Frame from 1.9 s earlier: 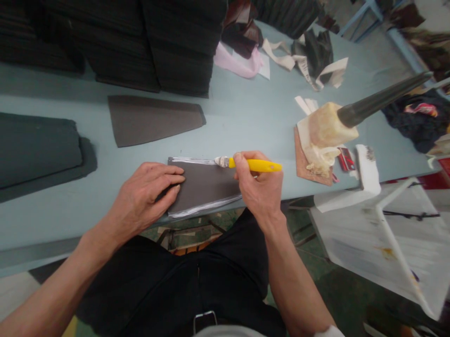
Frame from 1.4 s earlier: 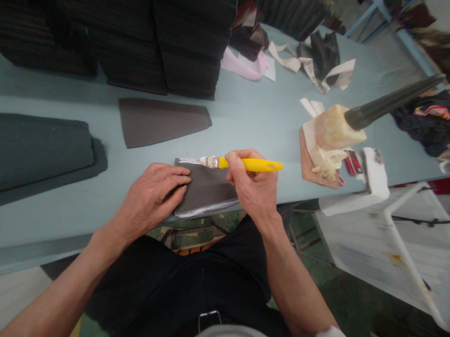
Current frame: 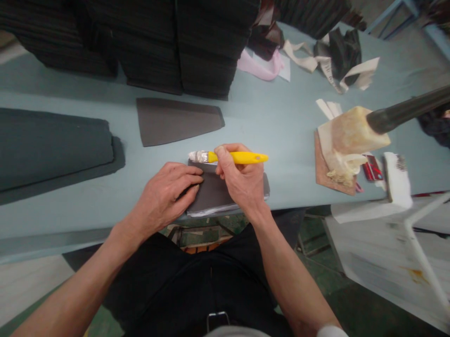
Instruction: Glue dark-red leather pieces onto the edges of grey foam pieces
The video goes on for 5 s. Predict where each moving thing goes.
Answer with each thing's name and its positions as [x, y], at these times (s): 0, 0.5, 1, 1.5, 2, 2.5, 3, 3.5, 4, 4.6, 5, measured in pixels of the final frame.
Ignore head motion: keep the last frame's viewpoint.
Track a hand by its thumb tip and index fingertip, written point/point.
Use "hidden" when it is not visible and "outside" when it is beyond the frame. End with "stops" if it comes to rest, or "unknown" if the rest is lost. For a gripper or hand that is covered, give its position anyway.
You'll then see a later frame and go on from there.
yellow-handled glue brush: [228, 157] [229, 157] [223, 156] [226, 156] [258, 170] [258, 188] [260, 193] [257, 197] [254, 197] stops
right hand: [215, 145]/[215, 155] [214, 145]/[215, 155] [211, 145]/[212, 154] [212, 145]/[214, 154] [248, 157]/[245, 168] [268, 175]/[252, 183] [270, 182]/[254, 190] [266, 185]/[251, 193] [263, 185]/[250, 192] [253, 186]/[244, 193] [261, 186]/[250, 193]

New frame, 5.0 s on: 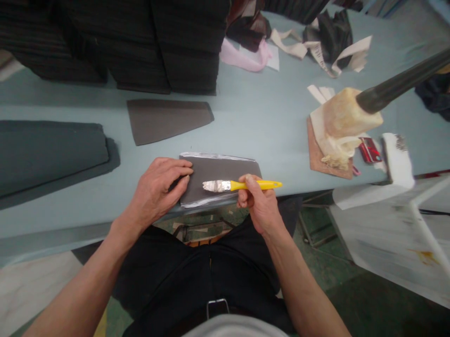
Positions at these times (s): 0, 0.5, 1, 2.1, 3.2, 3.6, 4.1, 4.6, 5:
yellow-handled glue brush: [242, 185] [265, 179] [233, 186] [219, 192] [247, 188] [313, 187] [298, 179] [282, 181] [283, 183]
left hand: [189, 179]/[194, 175] [188, 178]/[194, 175] [189, 179]/[194, 174] [190, 179]/[194, 176] [189, 179]/[194, 175] [188, 179]/[192, 175] [174, 186]/[174, 170] [178, 217]/[169, 178] [183, 204]/[182, 169]
right hand: [247, 174]/[241, 182] [280, 171]/[265, 176] [214, 200]/[211, 186] [203, 208]/[200, 196] [231, 202]/[228, 187] [283, 193]/[288, 184] [274, 184]/[276, 178] [265, 185]/[265, 177] [260, 195]/[268, 183]

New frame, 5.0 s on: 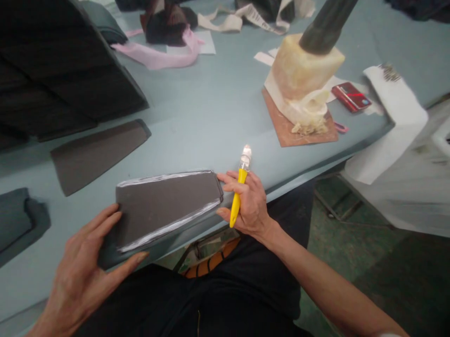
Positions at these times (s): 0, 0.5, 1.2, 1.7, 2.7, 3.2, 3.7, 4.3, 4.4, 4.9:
yellow-handled glue brush: [240, 183] [241, 182] [244, 180] [248, 184] [265, 169] [260, 171] hidden hidden hidden hidden
dark-red leather piece with dark backing: [11, 220] [11, 220] [11, 220] [11, 220] outside outside outside outside outside [205, 310]
grey foam piece with glue-coated edges: [169, 208] [162, 211] [173, 203] [178, 206] [149, 220] stops
left hand: [139, 245]/[119, 209] [121, 256]/[107, 217] [134, 244]/[115, 206] [145, 254]/[122, 214] outside/[6, 234] outside unknown
right hand: [215, 208]/[223, 190] [210, 207]/[223, 189] [210, 205]/[222, 189] [216, 210]/[229, 199] [232, 184]/[240, 185] [229, 184]/[240, 187] [90, 259]/[154, 235] unknown

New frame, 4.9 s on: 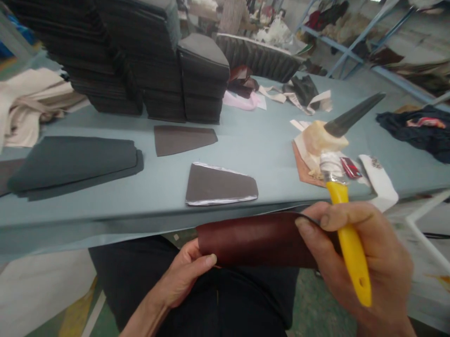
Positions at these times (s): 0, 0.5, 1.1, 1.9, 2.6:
yellow-handled glue brush: [342, 215] [299, 201] [282, 172] [275, 171] [273, 173]
dark-red leather piece with dark backing: [257, 240] [224, 230] [226, 178] [228, 179] [222, 179]
left hand: [215, 258]/[224, 247] [189, 228]/[180, 225] [205, 173]/[193, 177] unknown
right hand: [296, 218]/[317, 227] [272, 205]/[284, 211] [262, 173]/[270, 175] [257, 172]/[267, 175] [257, 175]/[263, 176]

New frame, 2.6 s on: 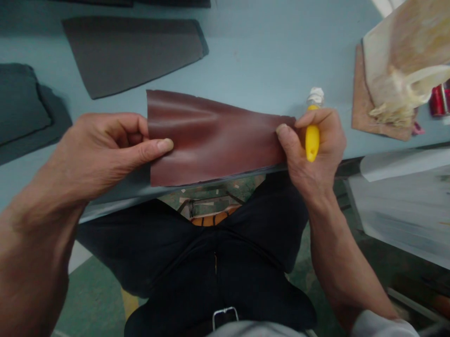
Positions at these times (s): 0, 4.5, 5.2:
yellow-handled glue brush: [314, 122] [308, 115] [306, 111]
right hand: [279, 127]/[290, 128] [271, 139]/[282, 135] [269, 142]/[278, 139]

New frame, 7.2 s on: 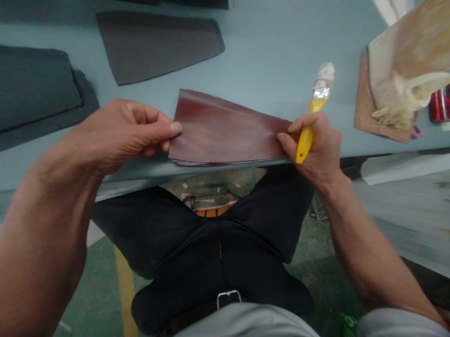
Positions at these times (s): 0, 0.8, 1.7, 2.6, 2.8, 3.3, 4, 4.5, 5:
yellow-handled glue brush: [315, 111] [314, 110] [314, 109] [314, 110] [314, 111] [311, 115] [308, 114] [352, 107] [260, 121]
left hand: [183, 131]/[164, 145] [182, 129]/[159, 142] [186, 134]/[166, 149] [184, 142]/[170, 150] [183, 143]/[170, 151] [223, 134]/[218, 138] [236, 130]/[236, 118] [231, 137]/[236, 115] [227, 135]/[234, 110]
right hand: [276, 138]/[287, 132] [277, 137]/[287, 131] [277, 137]/[287, 132] [277, 138]/[287, 133] [275, 138]/[286, 133] [277, 138]/[284, 133] [276, 137]/[283, 135] [296, 128]/[303, 125] [233, 139]/[233, 128]

